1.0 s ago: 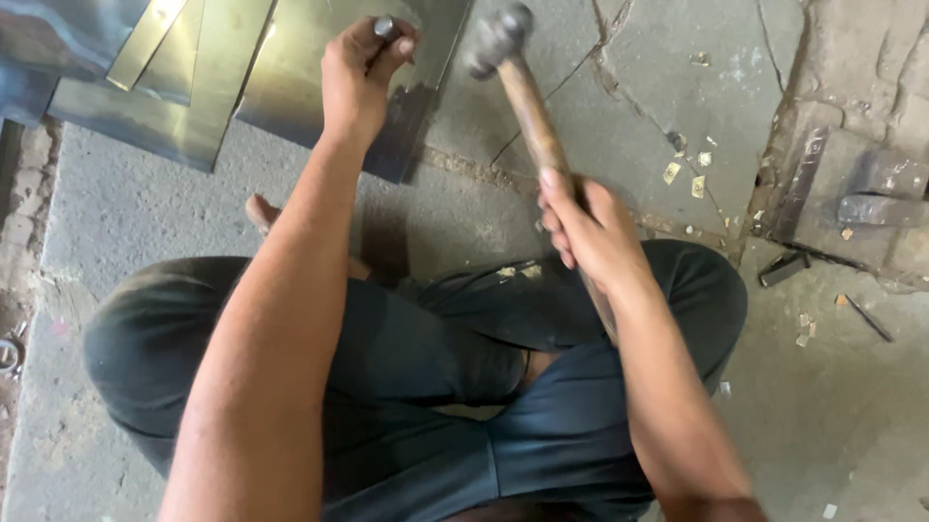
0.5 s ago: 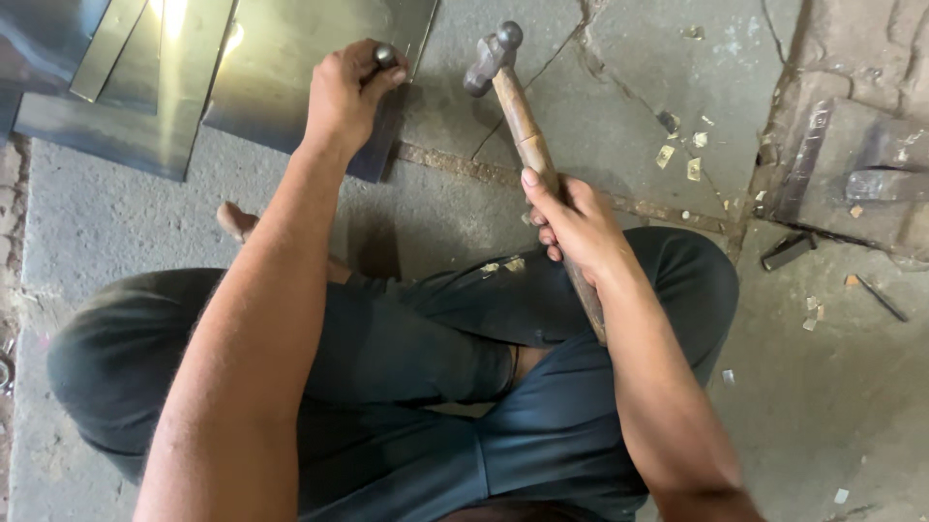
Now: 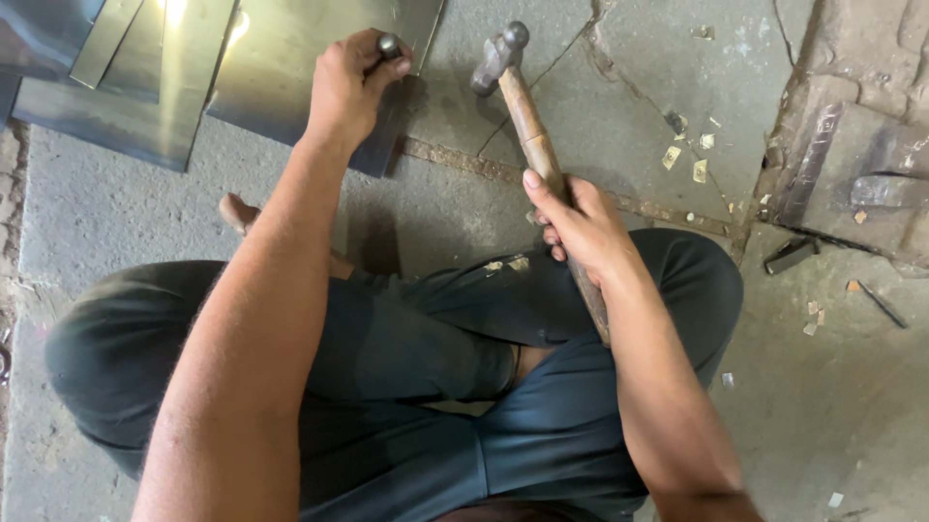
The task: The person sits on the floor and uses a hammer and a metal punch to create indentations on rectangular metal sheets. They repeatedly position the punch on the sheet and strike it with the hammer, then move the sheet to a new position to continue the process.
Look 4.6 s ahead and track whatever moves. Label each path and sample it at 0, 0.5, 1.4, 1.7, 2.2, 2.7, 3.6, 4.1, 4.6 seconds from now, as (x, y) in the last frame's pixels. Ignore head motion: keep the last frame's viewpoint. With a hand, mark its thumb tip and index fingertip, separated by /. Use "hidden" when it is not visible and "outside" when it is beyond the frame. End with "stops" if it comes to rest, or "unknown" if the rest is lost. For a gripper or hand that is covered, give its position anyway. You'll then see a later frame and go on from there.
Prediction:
ball-peen hammer with wooden handle: (541, 164) (528, 142) (500, 142) (486, 137) (515, 138) (508, 144) (607, 174) (630, 217) (630, 217)
small metal punch: (388, 49) (387, 51) (395, 51) (405, 54) (385, 46) (384, 45) (235, 64) (330, 149) (325, 168)
rectangular metal sheet: (308, 55) (308, 55) (308, 55) (308, 55) (308, 55) (308, 55) (308, 55) (308, 55) (343, 34)
left hand: (403, 64)/(400, 56) (400, 66)/(400, 59) (408, 69)/(401, 57) (411, 67)/(402, 55) (398, 62)/(394, 56) (396, 61)/(394, 57) (262, 8)/(276, 55) (309, 109)/(313, 130) (294, 115)/(301, 138)
right hand: (530, 177)/(532, 198) (531, 163)/(524, 195) (511, 168)/(504, 195) (500, 165)/(500, 193) (526, 162)/(518, 192) (519, 168)/(512, 196) (585, 168)/(610, 164) (467, 205)/(472, 182) (379, 135)/(394, 147)

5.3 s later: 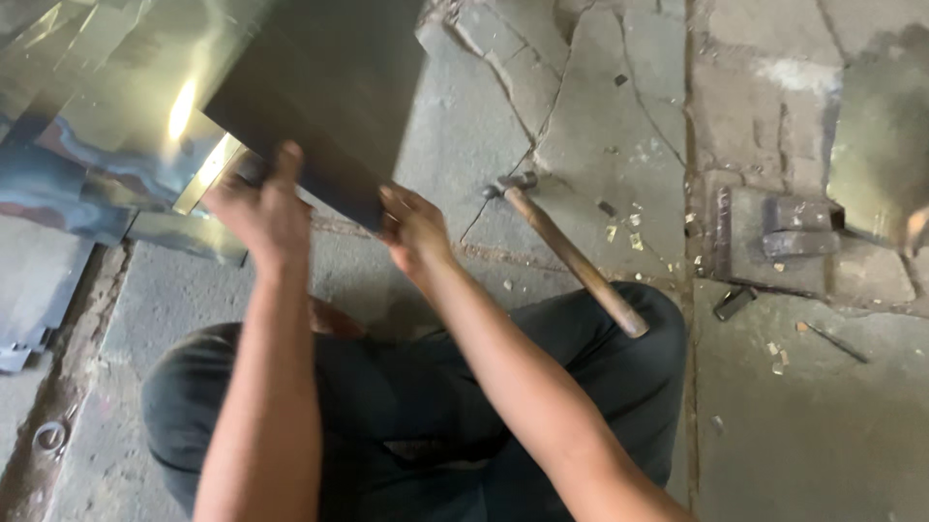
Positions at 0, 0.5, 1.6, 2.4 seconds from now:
ball-peen hammer with wooden handle: (563, 249) (563, 249) (858, 486) (694, 395)
small metal punch: (251, 170) (210, 168) hidden hidden
rectangular metal sheet: (331, 87) (196, 82) hidden hidden
left hand: (289, 152)/(281, 149) (228, 145)/(233, 161) (448, 190)/(428, 182) (885, 25)/(876, 19)
right hand: (385, 196)/(380, 191) (355, 148)/(359, 136) (820, 442)/(807, 462) (683, 411)/(719, 396)

